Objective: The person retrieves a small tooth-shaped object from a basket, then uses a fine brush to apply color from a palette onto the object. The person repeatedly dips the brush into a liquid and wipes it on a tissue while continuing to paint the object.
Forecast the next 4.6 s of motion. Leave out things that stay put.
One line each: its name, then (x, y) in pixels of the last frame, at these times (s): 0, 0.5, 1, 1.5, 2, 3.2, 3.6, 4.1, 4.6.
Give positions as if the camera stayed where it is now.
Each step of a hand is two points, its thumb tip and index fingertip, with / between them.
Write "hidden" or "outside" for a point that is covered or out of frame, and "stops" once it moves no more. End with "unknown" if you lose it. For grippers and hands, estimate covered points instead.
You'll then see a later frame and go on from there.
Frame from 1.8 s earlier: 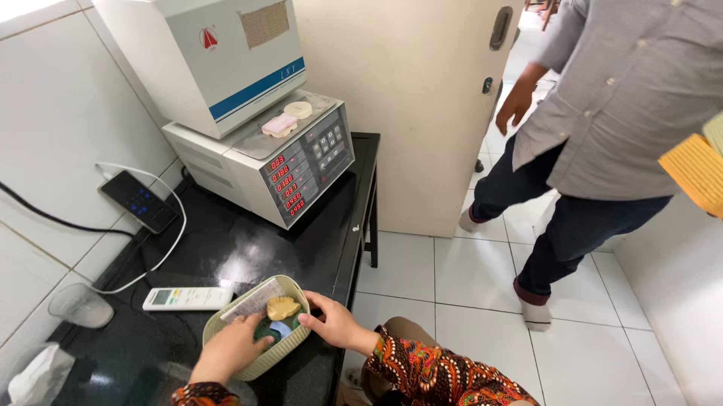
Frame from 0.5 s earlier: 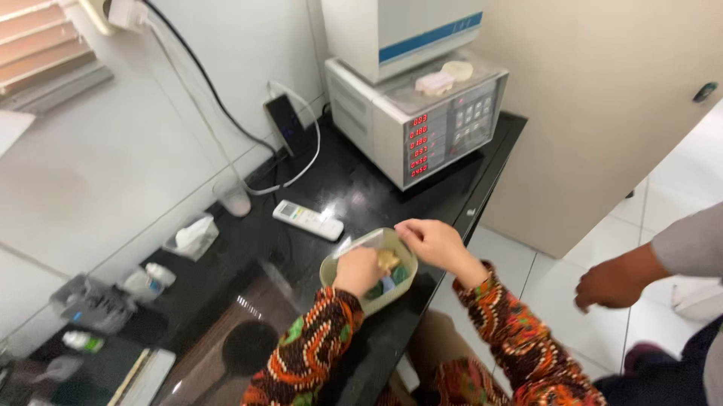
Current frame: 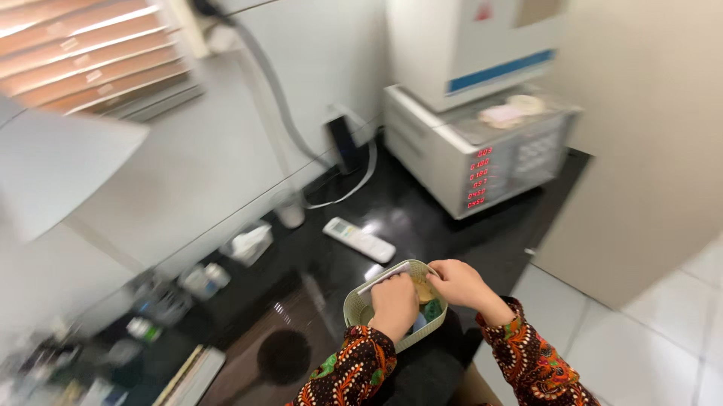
pale green basket with dental models: (395, 307) (302, 349) (252, 318) (236, 309) (231, 317) stops
left hand: (410, 290)/(404, 285) (308, 325)/(301, 320) (257, 299)/(255, 298) (247, 285)/(247, 285) (276, 356)/(269, 354) outside outside outside outside
right hand: (427, 278)/(427, 276) (314, 307)/(323, 301) (272, 280)/(275, 274) (282, 259)/(276, 274) (290, 267)/(284, 282) outside outside outside outside

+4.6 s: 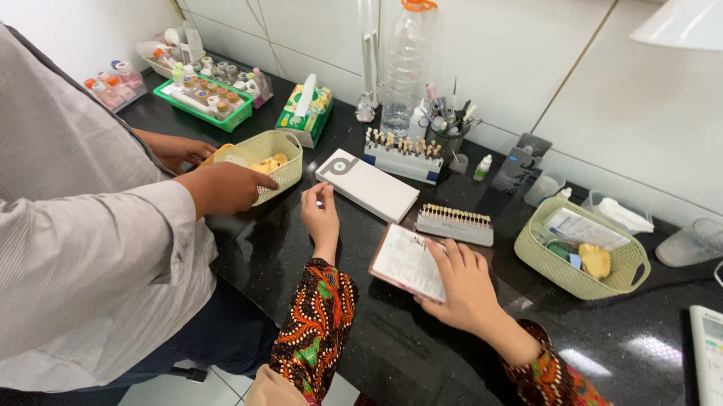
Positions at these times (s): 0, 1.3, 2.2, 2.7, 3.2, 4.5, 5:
brown palette lid with handwritten label: (413, 263) (437, 308) (438, 306) (441, 305) (498, 262) (468, 257) (455, 234)
small gray tooth shade guide: (455, 224) (455, 224) (455, 224) (455, 224) (455, 224) (455, 224) (466, 200)
left hand: (330, 187)/(326, 186) (334, 185)/(331, 184) (337, 189)/(332, 188) (337, 187)/(334, 188) (339, 188)/(335, 188) (348, 187)/(344, 186) (348, 187)/(345, 186)
right hand: (420, 298)/(430, 240) (445, 346)/(457, 285) (442, 346)/(457, 285) (443, 345)/(458, 285) (497, 301)/(512, 259) (478, 288)/(479, 256) (456, 266)/(465, 235)

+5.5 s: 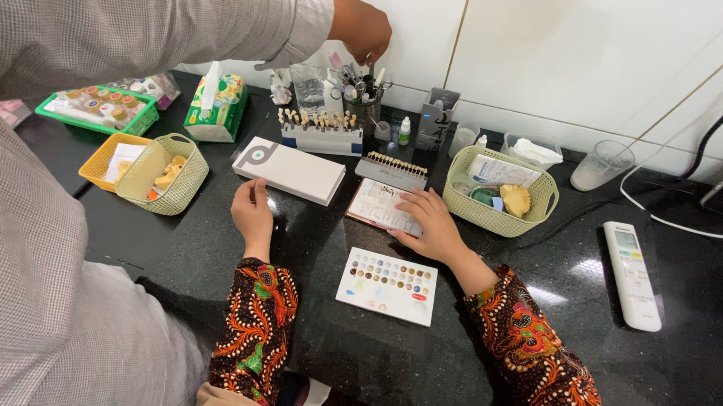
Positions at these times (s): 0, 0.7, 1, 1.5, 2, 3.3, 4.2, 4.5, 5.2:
white brush box with gray logo: (289, 170) (289, 170) (289, 170) (289, 170) (289, 170) (287, 182) (509, 273) (494, 258) (503, 265)
left hand: (262, 180)/(262, 187) (259, 184)/(258, 188) (255, 182)/(256, 185) (258, 183)/(258, 186) (263, 183)/(262, 187) (238, 185)/(233, 183) (237, 184)/(233, 182) (239, 184)/(236, 182) (241, 182)/(239, 180)
right hand: (394, 233)/(399, 208) (451, 244)/(454, 231) (459, 256)/(462, 241) (496, 281)/(502, 265) (483, 268)/(493, 251) (314, 210)/(319, 160) (547, 330)/(567, 277) (531, 305)/(541, 255) (527, 233)/(533, 224)

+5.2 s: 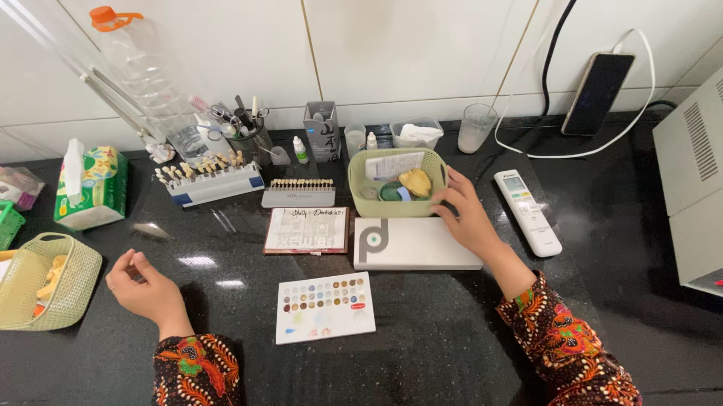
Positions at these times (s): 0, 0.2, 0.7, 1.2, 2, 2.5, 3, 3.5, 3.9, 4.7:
pale green basket with dental models: (398, 183) (419, 187) (445, 188) (484, 172) stops
left hand: (137, 257)/(136, 256) (138, 256)/(136, 256) (138, 256)/(136, 255) (141, 256)/(139, 255) (143, 258)/(143, 258) (143, 260)/(142, 260) (144, 255)/(140, 255) (146, 253)/(144, 253) (148, 251)/(146, 251) (156, 252)/(151, 249)
right hand: (433, 210)/(434, 201) (453, 211)/(456, 206) (464, 218)/(465, 210) (461, 198)/(457, 188) (439, 276)/(432, 248) (469, 281)/(462, 254) (474, 275)/(467, 255) (488, 257)/(488, 241) (504, 213)/(517, 201) (461, 265)/(457, 254)

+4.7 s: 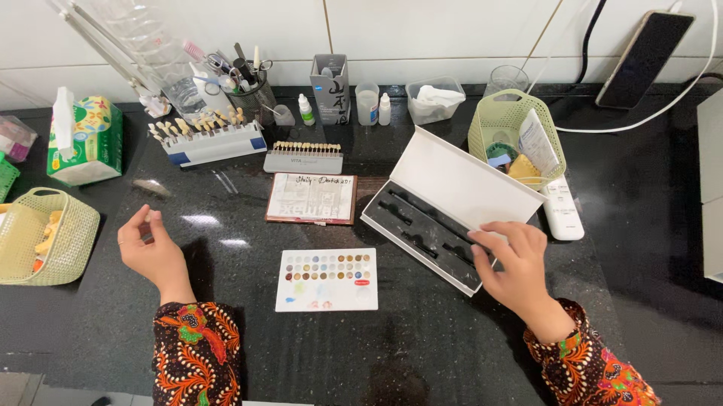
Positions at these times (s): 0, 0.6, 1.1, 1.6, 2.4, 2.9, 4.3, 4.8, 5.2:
right hand: (477, 247)/(474, 236) (476, 249)/(471, 237) (476, 246)/(468, 236) (443, 267)/(441, 254) (423, 269)/(424, 266) (400, 264)/(408, 249) (403, 264)/(418, 258) (403, 263)/(422, 260) (437, 281)/(443, 260)

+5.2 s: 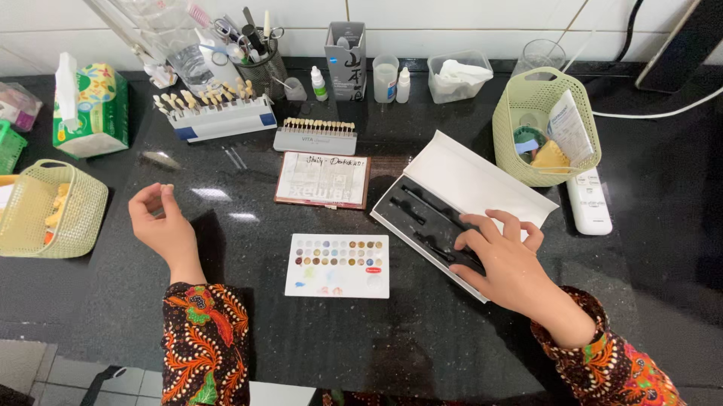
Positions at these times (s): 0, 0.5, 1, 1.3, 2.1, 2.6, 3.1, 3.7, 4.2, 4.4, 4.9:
fine black brush: (441, 223) (457, 238) (483, 216) (473, 205) (430, 205) (430, 205) (429, 208) (427, 206) (433, 201) (445, 196) (421, 217)
left hand: (166, 188)/(159, 189) (166, 188)/(160, 189) (166, 188)/(160, 189) (168, 188)/(161, 188) (169, 189)/(163, 189) (169, 189)/(163, 189) (168, 189)/(162, 189) (168, 188)/(163, 188) (169, 188)/(163, 189) (168, 189)/(160, 187) (330, 201)/(331, 199)
right hand: (455, 271)/(462, 249) (462, 248)/(467, 243) (488, 230)/(497, 221) (480, 212)/(475, 200) (439, 210)/(442, 203) (436, 206)/(441, 201) (437, 208)/(442, 201) (437, 209)/(442, 203) (443, 200)/(448, 197) (450, 195)/(456, 192) (437, 215)/(427, 222)

